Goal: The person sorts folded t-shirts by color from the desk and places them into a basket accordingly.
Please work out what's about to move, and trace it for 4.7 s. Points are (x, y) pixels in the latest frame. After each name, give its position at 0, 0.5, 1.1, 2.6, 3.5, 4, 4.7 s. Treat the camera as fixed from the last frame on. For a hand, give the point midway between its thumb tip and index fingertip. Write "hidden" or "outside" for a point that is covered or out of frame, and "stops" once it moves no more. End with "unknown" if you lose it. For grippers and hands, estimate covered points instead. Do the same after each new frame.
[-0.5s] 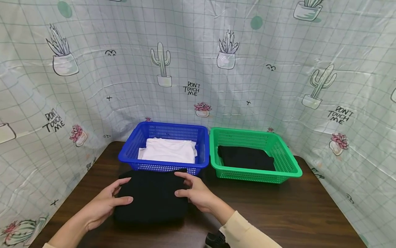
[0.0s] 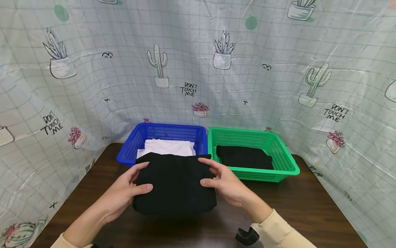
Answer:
folded black t-shirt: (174, 183) (216, 150) (242, 142) (249, 152) (247, 154) stops
left hand: (154, 172) (197, 138) (224, 131) (233, 142) (232, 146) (232, 148) (233, 152)
right hand: (201, 168) (239, 140) (261, 132) (266, 147) (264, 150) (263, 153) (262, 154)

